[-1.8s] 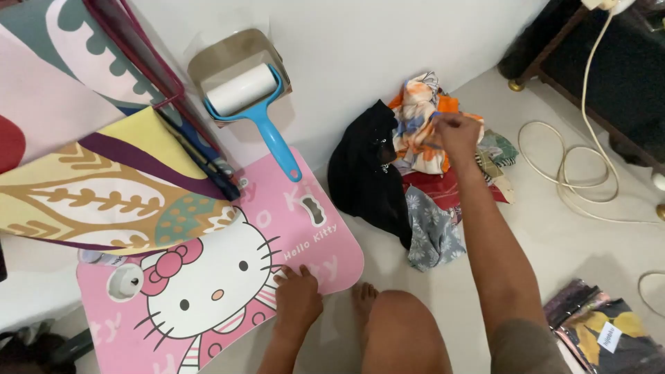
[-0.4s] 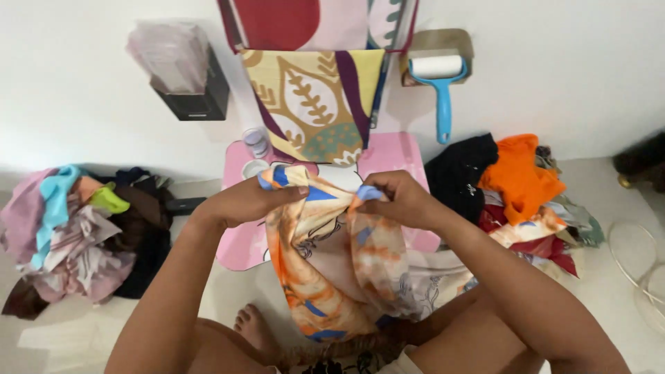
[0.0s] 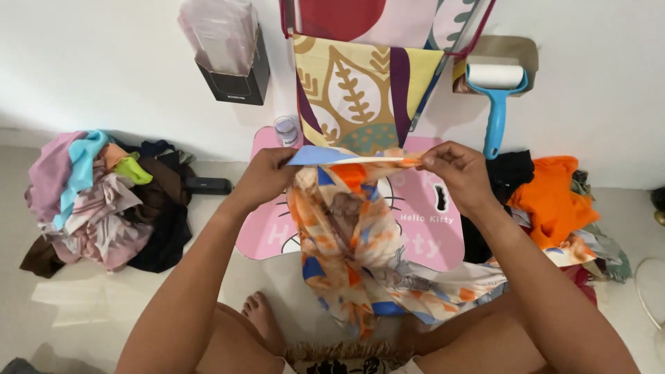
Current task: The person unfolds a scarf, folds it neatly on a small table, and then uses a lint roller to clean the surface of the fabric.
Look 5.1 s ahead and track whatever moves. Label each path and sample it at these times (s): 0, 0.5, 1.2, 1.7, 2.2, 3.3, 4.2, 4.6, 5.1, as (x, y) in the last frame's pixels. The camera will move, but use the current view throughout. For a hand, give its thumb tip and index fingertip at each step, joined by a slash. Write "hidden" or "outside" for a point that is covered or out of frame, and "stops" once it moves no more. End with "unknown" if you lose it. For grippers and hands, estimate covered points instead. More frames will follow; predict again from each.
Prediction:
orange, blue and cream patterned scarf: (348, 239) (361, 232) (396, 206) (363, 231) (368, 227) (335, 267) (350, 253) (348, 257) (342, 267)
left hand: (300, 166)/(307, 161) (316, 187)/(317, 189) (206, 158)/(213, 154) (328, 182)/(343, 165) (307, 198)/(307, 195) (329, 196)/(348, 185) (342, 197)/(344, 193) (341, 209)/(344, 210) (339, 217)/(342, 210)
right hand: (422, 160)/(424, 155) (466, 139)/(479, 145) (587, 125)/(561, 129) (415, 213)/(387, 155) (404, 181)/(398, 188) (354, 234)/(339, 213) (381, 188)/(378, 179) (372, 200)/(369, 194) (358, 219)/(355, 213)

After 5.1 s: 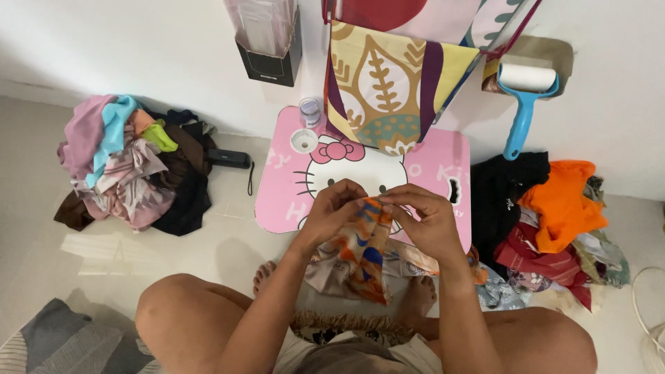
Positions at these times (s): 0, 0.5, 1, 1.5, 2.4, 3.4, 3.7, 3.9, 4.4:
orange, blue and cream patterned scarf: (362, 251) (360, 260) (357, 263) (359, 263) (378, 231) (354, 220) (340, 226) (338, 243) (334, 245)
left hand: (362, 204)/(365, 198) (368, 200)/(364, 222) (378, 215)/(379, 216) (376, 216)/(377, 216) (234, 185)/(248, 179) (221, 159)/(231, 155) (316, 185)/(313, 149) (353, 211)/(356, 182) (344, 198)/(348, 196)
right hand: (383, 208)/(381, 202) (387, 219)/(383, 212) (392, 219)/(386, 216) (397, 224)/(387, 225) (528, 191)/(534, 178) (499, 183)/(504, 174) (393, 195)/(397, 182) (361, 205)/(365, 191) (352, 210)/(359, 202)

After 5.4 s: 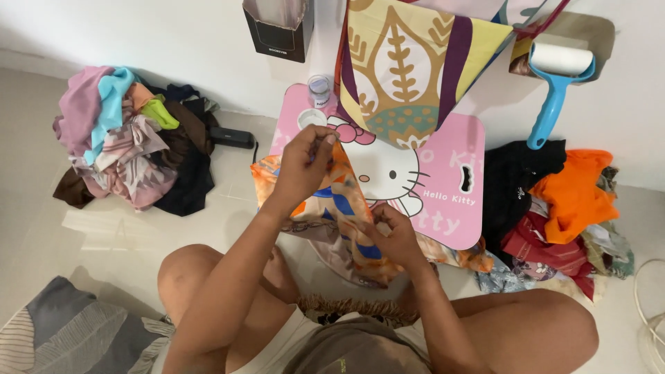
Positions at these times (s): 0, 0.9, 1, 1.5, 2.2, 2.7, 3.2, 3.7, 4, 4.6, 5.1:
orange, blue and cream patterned scarf: (338, 218) (328, 210) (327, 210) (321, 206) (316, 196) (330, 198) (368, 212) (361, 205) (353, 207) stops
left hand: (332, 139)/(340, 138) (288, 115)/(296, 113) (290, 116)/(298, 114) (272, 109)/(283, 108) (236, 100)/(246, 100) (237, 110)/(251, 117) (397, 182)/(418, 160) (373, 165)/(380, 158) (368, 162)/(377, 155) (365, 167)/(372, 160) (368, 169)/(378, 160)
right hand: (362, 226)/(372, 221) (371, 213)/(379, 214) (370, 215)/(374, 209) (360, 232)/(368, 236) (393, 219)/(400, 216) (417, 207)/(423, 191) (411, 182)/(413, 158) (403, 195)/(401, 189) (381, 203)/(373, 180) (380, 193)/(376, 187) (384, 193)/(384, 191)

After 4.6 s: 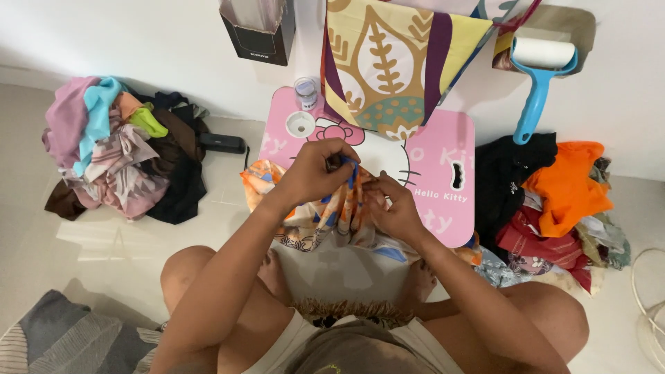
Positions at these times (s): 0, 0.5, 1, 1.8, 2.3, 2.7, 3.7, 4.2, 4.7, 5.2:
orange, blue and cream patterned scarf: (335, 213) (337, 215) (326, 195) (314, 209) (316, 208) (322, 209) (326, 209) (329, 210) (339, 233) (340, 241)
left hand: (348, 172)/(355, 165) (351, 174)/(360, 164) (261, 133)/(269, 127) (259, 138)/(266, 131) (259, 144)/(267, 135) (263, 146)/(271, 139) (265, 145)/(271, 139) (265, 151)/(272, 144) (286, 192)/(290, 180) (368, 221)/(370, 217)
right hand: (366, 197)/(362, 191) (371, 196)/(371, 194) (415, 217)/(409, 214) (397, 246)/(403, 249) (388, 237)/(397, 240) (396, 235)/(400, 234) (409, 219)/(410, 213) (412, 217)/(416, 210) (442, 223)/(439, 215) (387, 221)/(388, 212)

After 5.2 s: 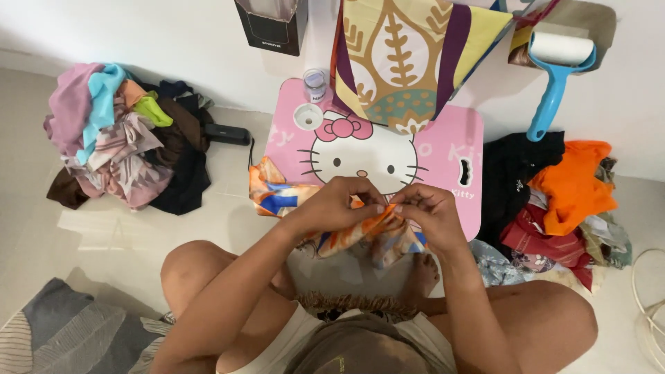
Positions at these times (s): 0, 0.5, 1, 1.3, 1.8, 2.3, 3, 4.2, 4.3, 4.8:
orange, blue and cream patterned scarf: (348, 231) (351, 228) (342, 218) (339, 220) (336, 224) (336, 221) (326, 204) (328, 207) (330, 206) (335, 203)
left hand: (377, 211)/(380, 207) (376, 209)/(380, 203) (356, 184)/(361, 176) (360, 187)/(367, 181) (365, 197)/(368, 193) (356, 194)/(359, 190) (304, 159)/(306, 153) (291, 159)/(297, 153) stops
right hand: (396, 212)/(397, 203) (387, 214)/(390, 202) (401, 210)/(396, 210) (370, 199)/(377, 190) (378, 196)/(374, 198) (376, 201)/(376, 204) (382, 223)/(386, 225) (404, 218)/(399, 217) (406, 215)/(400, 213) (417, 203)/(417, 196)

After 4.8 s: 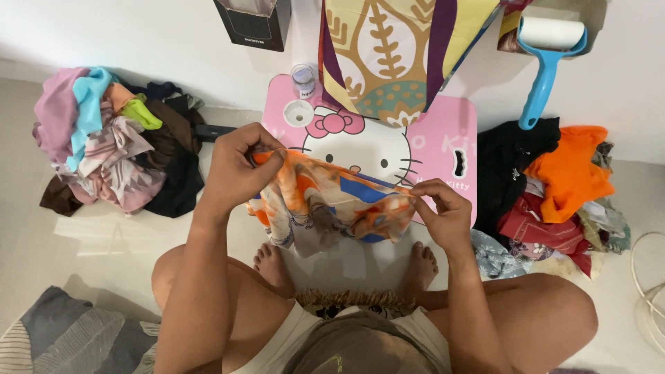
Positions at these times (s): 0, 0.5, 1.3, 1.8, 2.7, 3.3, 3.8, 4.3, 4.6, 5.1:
orange, blue and cream patterned scarf: (327, 203) (333, 203) (337, 232) (338, 228) (334, 227) (334, 226) (333, 207) (331, 202) (336, 203) (380, 225)
left hand: (276, 159)/(283, 155) (278, 165)/(284, 159) (374, 215)/(374, 209) (363, 203)/(367, 201) (363, 202)/(361, 200) (356, 202)/(355, 200) (316, 171)/(318, 168) (293, 161)/(297, 157) (294, 168)/(300, 163) (326, 188)/(329, 191)
right hand: (411, 198)/(411, 191) (422, 196)/(425, 188) (385, 213)/(385, 206) (390, 212)/(394, 209) (385, 208)/(379, 214) (381, 225)/(386, 228) (411, 214)/(410, 214) (421, 201)/(423, 196) (437, 195)/(447, 190) (517, 224)/(515, 222)

